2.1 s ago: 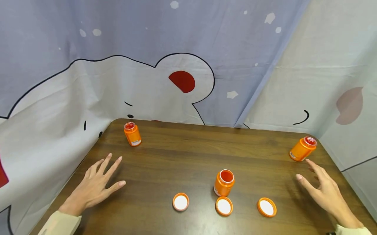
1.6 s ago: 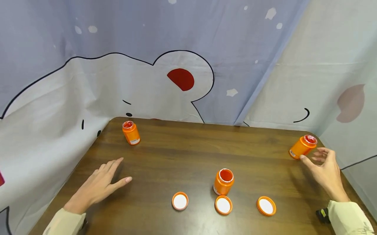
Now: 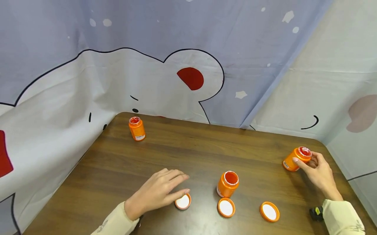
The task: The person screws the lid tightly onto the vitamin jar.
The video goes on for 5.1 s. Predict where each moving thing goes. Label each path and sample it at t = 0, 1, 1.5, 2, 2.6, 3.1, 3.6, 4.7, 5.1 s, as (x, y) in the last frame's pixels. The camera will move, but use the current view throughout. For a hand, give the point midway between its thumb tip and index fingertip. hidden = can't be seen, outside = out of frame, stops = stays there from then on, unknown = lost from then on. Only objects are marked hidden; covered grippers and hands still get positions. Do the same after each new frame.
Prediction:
orange vitamin jar: (296, 159) (275, 171) (268, 175) (266, 181) (266, 184) (266, 184) (266, 184) hidden hidden
orange jar lid with white liner: (270, 211) (270, 211) (270, 211) (270, 211) (276, 211) (283, 213) (291, 217) (284, 190) (278, 185)
left hand: (188, 184) (242, 220) (260, 224) (277, 225) (277, 220) (280, 224) (300, 225) (287, 192) (277, 183)
right hand: (300, 156) (275, 166) (267, 172) (266, 178) (266, 181) (266, 181) (268, 183) stops

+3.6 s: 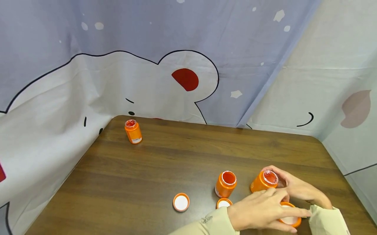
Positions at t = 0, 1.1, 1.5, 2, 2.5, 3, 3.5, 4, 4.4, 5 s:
orange jar lid with white liner: (289, 215) (282, 188) (276, 183) (273, 181) stops
left hand: (298, 222) (284, 189) (275, 181) (270, 178) (271, 177) (269, 178) (271, 180) (272, 177) stops

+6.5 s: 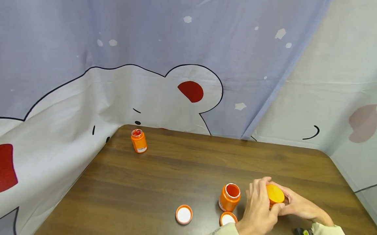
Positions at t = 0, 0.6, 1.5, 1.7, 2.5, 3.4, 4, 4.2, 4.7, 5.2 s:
right hand: (268, 194) (267, 194) (267, 195) (268, 194) (270, 193) (267, 195) (268, 195) (268, 195) (268, 195) (271, 201)

